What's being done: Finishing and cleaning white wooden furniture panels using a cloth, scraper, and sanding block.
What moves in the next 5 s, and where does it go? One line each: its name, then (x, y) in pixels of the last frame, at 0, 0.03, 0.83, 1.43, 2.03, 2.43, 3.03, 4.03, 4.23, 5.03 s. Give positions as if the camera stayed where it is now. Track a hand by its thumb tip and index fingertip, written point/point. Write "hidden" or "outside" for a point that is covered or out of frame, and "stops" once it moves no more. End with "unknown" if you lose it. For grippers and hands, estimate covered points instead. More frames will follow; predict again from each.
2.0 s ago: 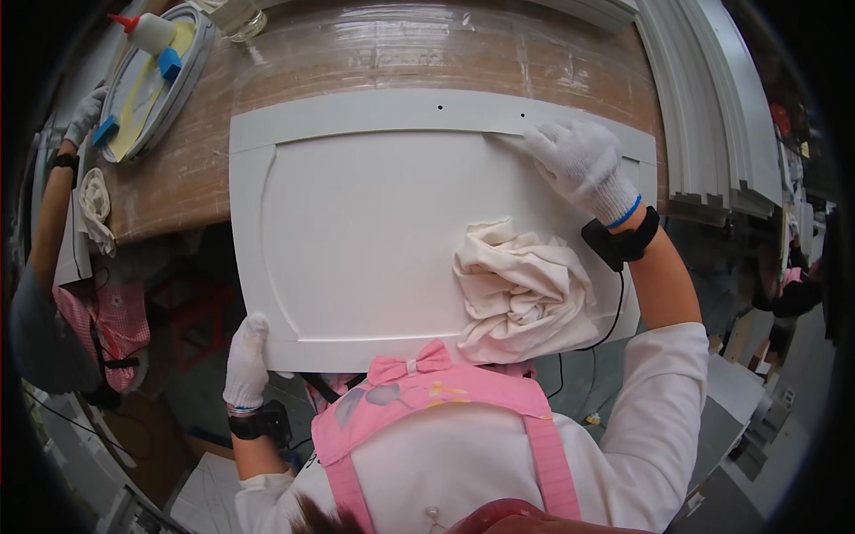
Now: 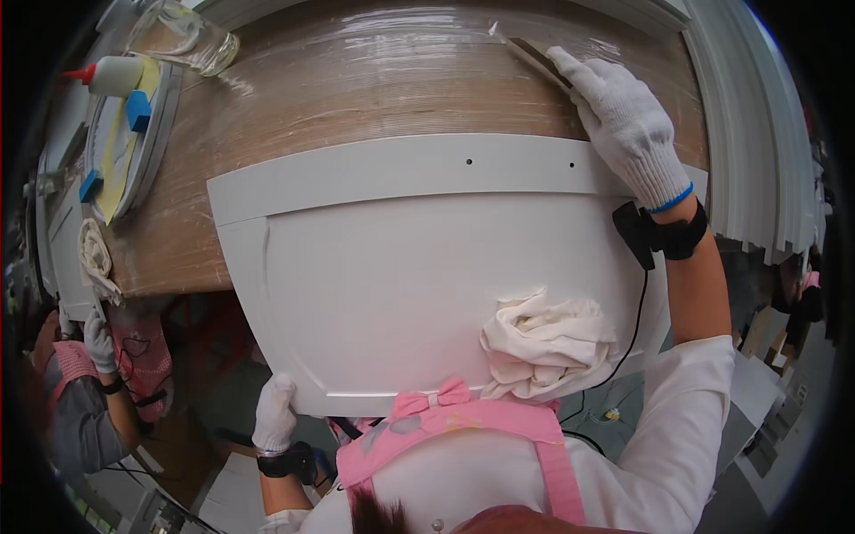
white wooden door panel: (448, 274) (453, 274) (450, 275) (451, 274) (409, 276) (383, 308) (407, 299) (402, 298) (407, 295) (410, 292)
off-white cloth: (545, 344) (545, 344) (342, 327) (500, 305) (484, 388) stops
metal scraper blade: (537, 59) (529, 58) (518, 98) (518, 98) (523, 56) (539, 47) (340, 237) (314, 202) stops
left hand: (285, 379)/(302, 375) (285, 379)/(301, 374) (294, 372)/(304, 359) (298, 374)/(307, 358) (298, 374)/(308, 368) (303, 369)/(317, 363) (293, 378)/(308, 375) (297, 384)/(314, 370) stops
right hand: (579, 103)/(563, 69) (578, 104)/(561, 69) (336, 317)/(297, 274) (514, 234)/(508, 180) (544, 77)/(549, 57) (556, 63)/(554, 48) (382, 230)/(375, 221) (351, 210)/(352, 204) (349, 210)/(346, 205) (345, 213)/(339, 208)

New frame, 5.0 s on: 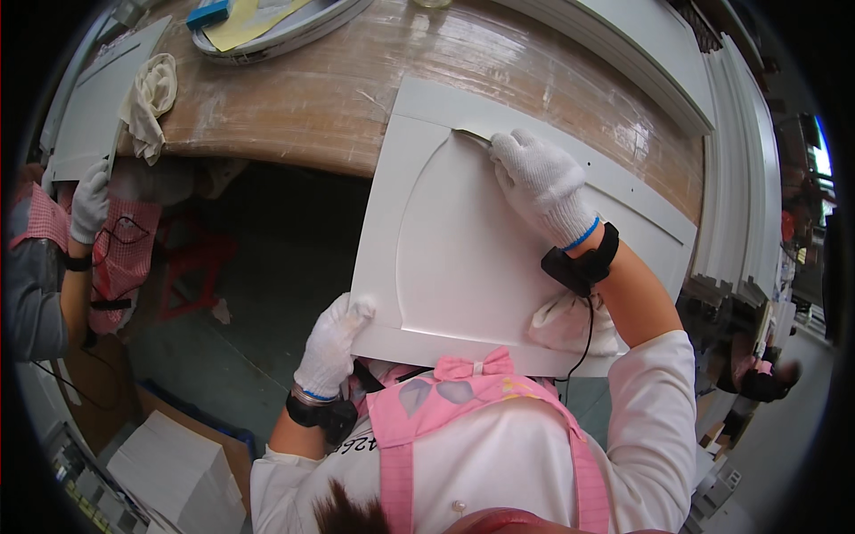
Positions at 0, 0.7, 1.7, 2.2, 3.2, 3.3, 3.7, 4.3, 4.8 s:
white wooden door panel: (516, 240) (518, 241) (520, 233) (509, 234) (533, 248) (532, 243) (530, 242) (530, 232) (473, 233)
off-white cloth: (572, 323) (572, 323) (572, 323) (583, 284) (468, 307) (479, 312) (661, 372) (668, 225) (625, 89)
metal scraper blade: (476, 138) (493, 154) (545, 70) (531, 76) stops
left hand: (363, 300)/(378, 298) (361, 313)/(374, 313) (364, 316)/(375, 311) (352, 300)/(372, 300) (340, 277)/(349, 267) (331, 273)/(338, 262) (325, 265)/(334, 252) (335, 280)/(348, 270) (345, 282)/(359, 275)
right hand: (502, 159)/(501, 153) (525, 185)/(507, 158) (560, 92)/(553, 74) (587, 285)/(599, 225) (459, 333)/(448, 315) (474, 343)/(465, 327) (676, 364)/(684, 363) (694, 234)/(691, 209) (537, 184)/(528, 125)

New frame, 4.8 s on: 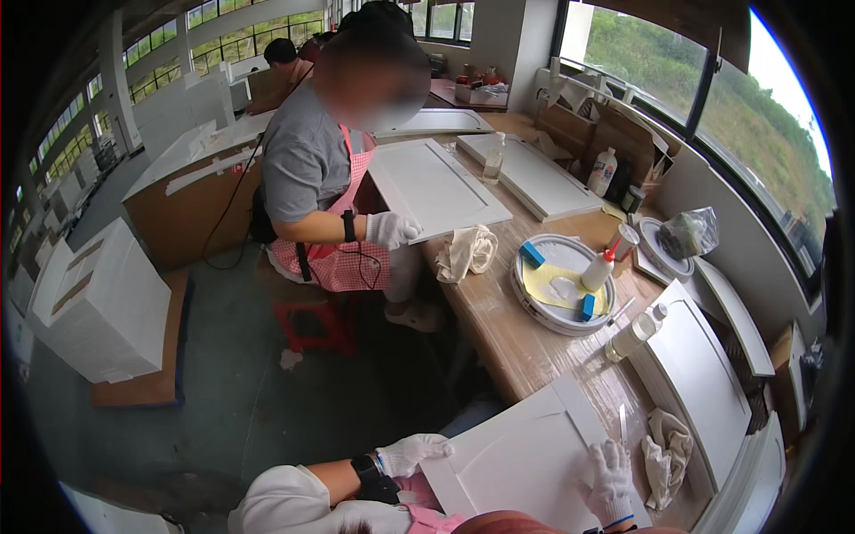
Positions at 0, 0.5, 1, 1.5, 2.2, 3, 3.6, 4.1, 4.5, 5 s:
white wooden door panel: (534, 478) (540, 460) (539, 449) (534, 446) (530, 447) (532, 450) (525, 446) stops
blue sanding block: (588, 307) (588, 307) (587, 305) (579, 312) (561, 378) (509, 427) (480, 437) (485, 434) (483, 435) (495, 427)
left hand: (450, 444)/(456, 449) (458, 446)/(481, 448) (458, 463)/(473, 469) (456, 465)/(462, 469) (450, 457)/(472, 455) (455, 455)/(481, 460) stops
right hand: (582, 479)/(602, 444) (599, 425)/(598, 416) (578, 309)/(596, 314) (584, 320)/(581, 309) (570, 385)/(569, 372) (504, 440)/(524, 412) (478, 453)/(492, 428) (479, 450)/(495, 426) (481, 449)/(498, 425) (492, 439)/(508, 417)

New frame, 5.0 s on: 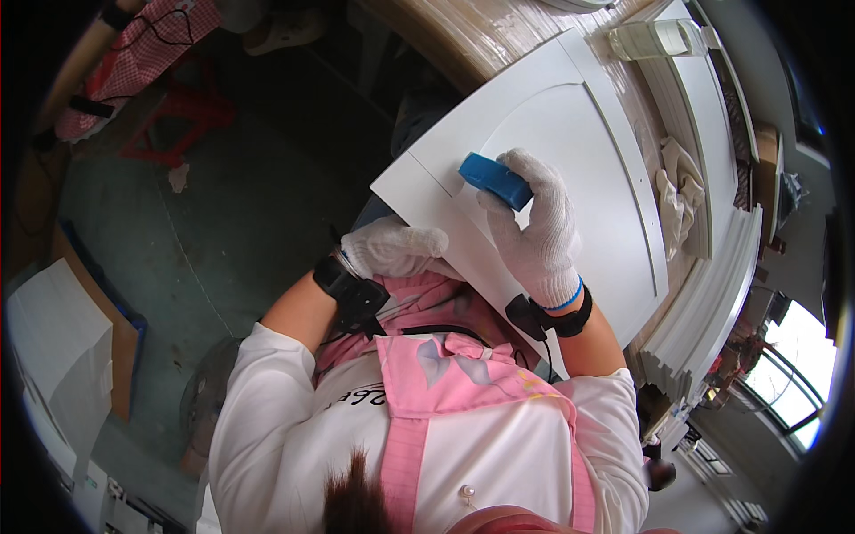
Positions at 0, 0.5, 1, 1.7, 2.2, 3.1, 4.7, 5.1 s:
blue sanding block: (496, 182) (494, 173) (537, 125) (561, 114) (573, 126) (580, 127) (526, 132) (539, 125)
left hand: (439, 235)/(475, 221) (438, 237)/(473, 223) (438, 240)/(473, 217) (429, 240)/(465, 221) (426, 230)/(463, 215) (416, 225)/(451, 210) (422, 251)/(448, 223) (418, 253)/(439, 229)
right hand: (488, 196)/(511, 157) (490, 185)/(511, 149) (532, 140)/(559, 109) (584, 115)/(564, 93) (600, 130)/(571, 103) (606, 128)/(555, 108) (516, 153)/(538, 115) (526, 141)/(552, 110)

